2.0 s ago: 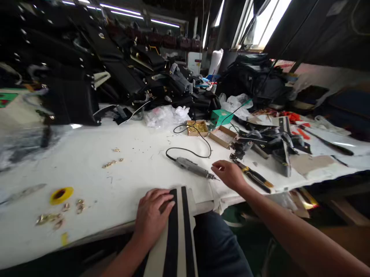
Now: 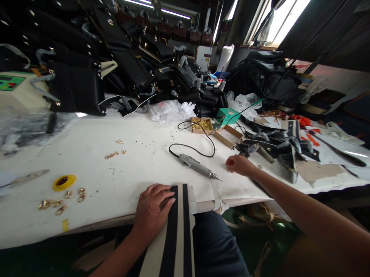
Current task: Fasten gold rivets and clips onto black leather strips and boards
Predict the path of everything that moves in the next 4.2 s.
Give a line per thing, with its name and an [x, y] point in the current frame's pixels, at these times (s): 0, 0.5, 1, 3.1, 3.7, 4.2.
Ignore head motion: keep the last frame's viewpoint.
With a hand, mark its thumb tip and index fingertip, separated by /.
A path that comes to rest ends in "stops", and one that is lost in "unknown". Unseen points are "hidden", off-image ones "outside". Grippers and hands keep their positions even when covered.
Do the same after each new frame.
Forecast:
right hand: [229, 168]/[227, 167] [215, 148]/[218, 151] [217, 149]/[217, 150] [242, 160]/[240, 161] [233, 162]/[235, 161] [236, 165]/[236, 163]

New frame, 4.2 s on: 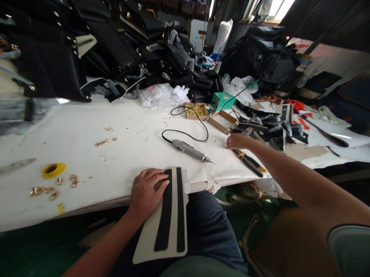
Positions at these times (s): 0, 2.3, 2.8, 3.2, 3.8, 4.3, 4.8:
beige panel with black leather strips: [165, 214] [171, 195] [170, 213] [169, 216] [171, 220] [171, 220] [172, 214]
left hand: [166, 180]/[168, 177] [169, 189]/[168, 183] [168, 186]/[168, 182] [168, 185]/[167, 180] stops

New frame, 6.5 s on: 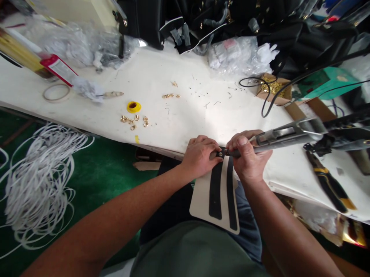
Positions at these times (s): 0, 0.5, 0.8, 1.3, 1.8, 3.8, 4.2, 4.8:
beige panel with black leather strips: [215, 191] [216, 193] [219, 193] [220, 192] [219, 190] [200, 205] [217, 202] [223, 215]
gray corded electric screwdriver: [272, 138] [268, 140] [266, 138] [268, 135] [264, 135] [257, 149] stops
left hand: [222, 160]/[220, 152] [222, 160]/[220, 153] [222, 159]/[221, 152] [223, 159]/[221, 155] [222, 158]/[219, 155] [171, 209]/[171, 192] [184, 213]/[182, 199] [223, 187]/[218, 177]
right hand: [238, 137]/[243, 146] [229, 142]/[233, 146] [230, 144]/[237, 146] [231, 139]/[238, 145] [227, 138]/[235, 145] unknown

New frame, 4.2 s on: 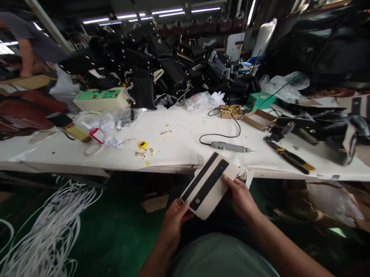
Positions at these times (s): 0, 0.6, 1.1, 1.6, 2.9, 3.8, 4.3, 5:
beige panel with black leather strips: [209, 185] [212, 188] [180, 191] [169, 194] [192, 192] [204, 197] [202, 198] [206, 198]
small gold clip: hidden hidden hidden [143, 153] [183, 176] [198, 182] [196, 182] [199, 179]
left hand: [188, 199]/[187, 196] [205, 169]/[205, 168] [177, 184]/[179, 183] [165, 189]/[168, 188] [190, 193]/[191, 188] [200, 200]/[201, 192] stops
right hand: [224, 174]/[220, 174] [210, 162]/[209, 168] [161, 154]/[161, 155] [152, 155]/[156, 157] [192, 180]/[195, 186] [205, 191]/[206, 191] [204, 190]/[204, 188] [206, 188]/[207, 190]

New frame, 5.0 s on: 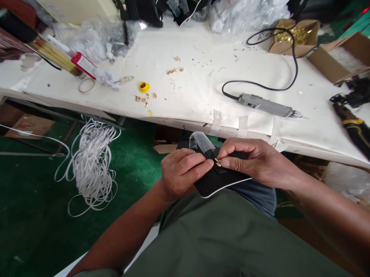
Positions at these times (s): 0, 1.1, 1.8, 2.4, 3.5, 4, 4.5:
beige panel with black leather strips: [217, 175] [222, 172] [225, 173] [211, 152] [208, 143] stops
small gold clip: [217, 162] [222, 161] [226, 167] hidden hidden hidden hidden
left hand: [206, 171]/[213, 165] [218, 172]/[224, 166] [220, 173]/[228, 171] [221, 137]/[219, 136] [220, 121]/[218, 119] [221, 123]/[223, 119] [220, 120]/[222, 117]
right hand: [221, 166]/[220, 164] [232, 172]/[219, 164] [235, 172]/[221, 166] [227, 135]/[235, 141] [226, 119]/[231, 123] [224, 119]/[230, 122] [252, 112]/[249, 110]

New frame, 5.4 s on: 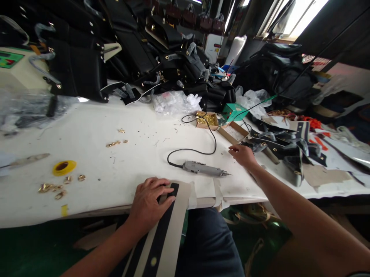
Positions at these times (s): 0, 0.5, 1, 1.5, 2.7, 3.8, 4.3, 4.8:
gray corded electric screwdriver: [204, 169] [204, 169] [204, 169] [204, 169] [204, 169] [195, 169] [190, 172] [188, 173]
right hand: [229, 151]/[228, 150] [228, 149]/[227, 150] [225, 148]/[226, 147] [177, 197]/[178, 197] [174, 194]/[178, 197] [172, 178]/[180, 183] [166, 184]/[171, 183] [163, 190]/[169, 186]

